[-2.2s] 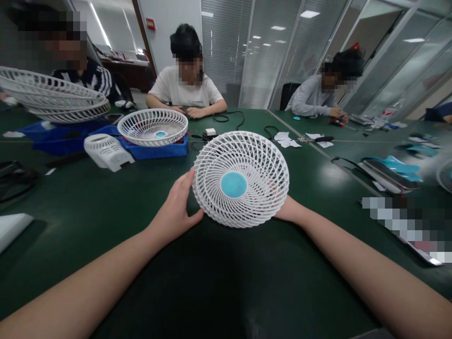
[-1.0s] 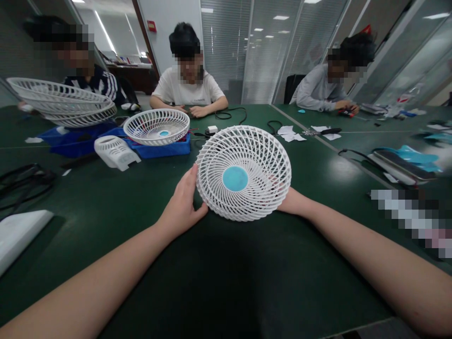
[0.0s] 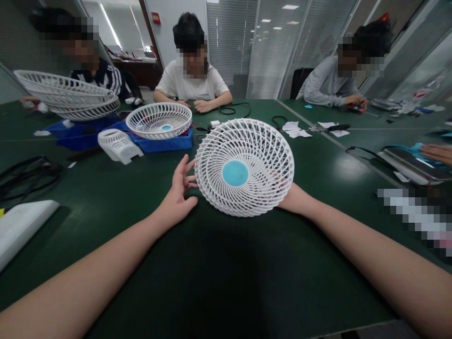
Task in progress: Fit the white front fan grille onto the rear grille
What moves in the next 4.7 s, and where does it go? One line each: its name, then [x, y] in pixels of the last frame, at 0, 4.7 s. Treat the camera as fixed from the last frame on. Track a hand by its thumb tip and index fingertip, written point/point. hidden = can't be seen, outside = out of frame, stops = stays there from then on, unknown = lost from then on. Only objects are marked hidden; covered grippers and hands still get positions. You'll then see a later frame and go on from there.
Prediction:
white front fan grille with blue center cap: [243, 169] [284, 148]
white rear fan grille with motor mount: [249, 170] [335, 134]
left hand: [200, 199]/[188, 157] [202, 196]/[207, 186]
right hand: [259, 200]/[252, 171] [317, 157]/[328, 140]

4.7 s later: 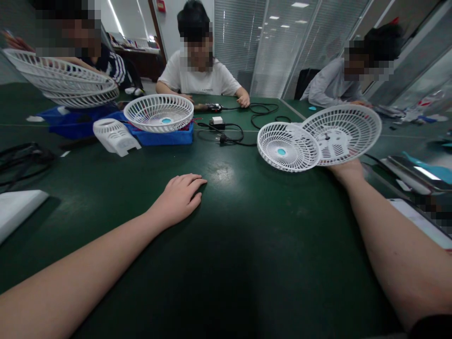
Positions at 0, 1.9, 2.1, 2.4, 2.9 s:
white front fan grille with blue center cap: [287, 148] [239, 209] [239, 210] [241, 210] [243, 211]
white rear fan grille with motor mount: [340, 137] hidden hidden hidden [271, 145]
left hand: [201, 194]/[206, 183] [198, 181]/[205, 169] [199, 182]/[205, 170] stops

